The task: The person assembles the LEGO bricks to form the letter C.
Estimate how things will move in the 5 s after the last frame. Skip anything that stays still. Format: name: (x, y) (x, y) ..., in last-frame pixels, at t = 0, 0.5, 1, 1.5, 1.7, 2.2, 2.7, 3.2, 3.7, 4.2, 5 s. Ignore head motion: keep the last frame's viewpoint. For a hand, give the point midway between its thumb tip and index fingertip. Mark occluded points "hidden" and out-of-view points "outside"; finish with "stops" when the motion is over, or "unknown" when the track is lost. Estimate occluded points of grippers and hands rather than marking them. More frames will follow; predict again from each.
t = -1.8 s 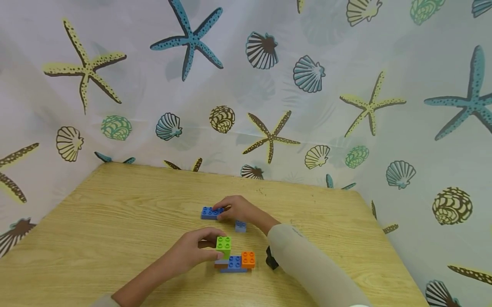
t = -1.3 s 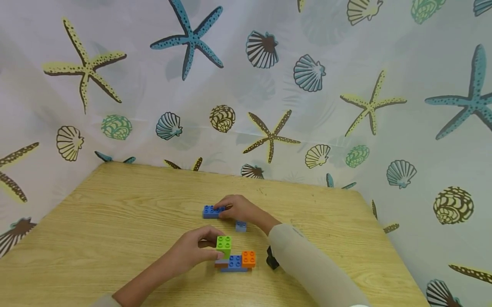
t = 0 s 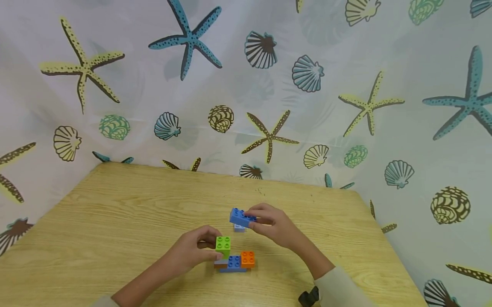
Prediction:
long blue LEGO brick: (242, 218) (240, 236) (239, 239) stops
left hand: (213, 236) (213, 235) (213, 235) (214, 235) (213, 235) (214, 234) (218, 230) (220, 229) stops
right hand: (234, 213) (232, 231) (231, 233) (230, 234) (229, 235) (230, 235) (229, 236) (229, 236) (236, 219) (230, 213) (224, 219)

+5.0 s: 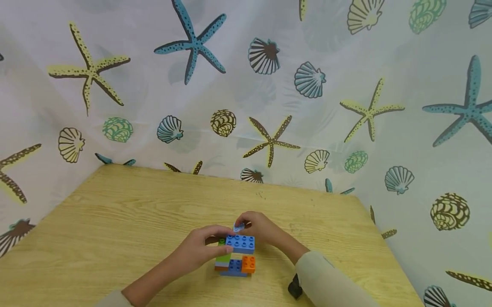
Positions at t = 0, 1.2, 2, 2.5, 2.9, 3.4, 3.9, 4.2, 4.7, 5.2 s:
small light blue LEGO brick: (239, 228) (260, 243) (253, 255) (252, 257) (251, 257) (254, 256) stops
right hand: (225, 222) (246, 237) (242, 245) stops

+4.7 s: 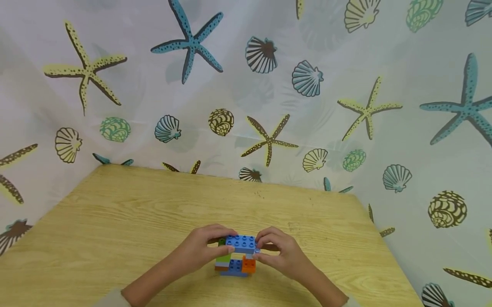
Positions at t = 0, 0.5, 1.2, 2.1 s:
long blue LEGO brick: (241, 244) (241, 243) (239, 237) (234, 222)
small light blue LEGO brick: (253, 254) (253, 253) (251, 249) (246, 229)
green, orange and blue LEGO assembly: (231, 263) (231, 263) (231, 261) (227, 251)
left hand: (226, 232) (223, 229) (213, 232) (212, 216)
right hand: (242, 243) (243, 242) (241, 236) (235, 218)

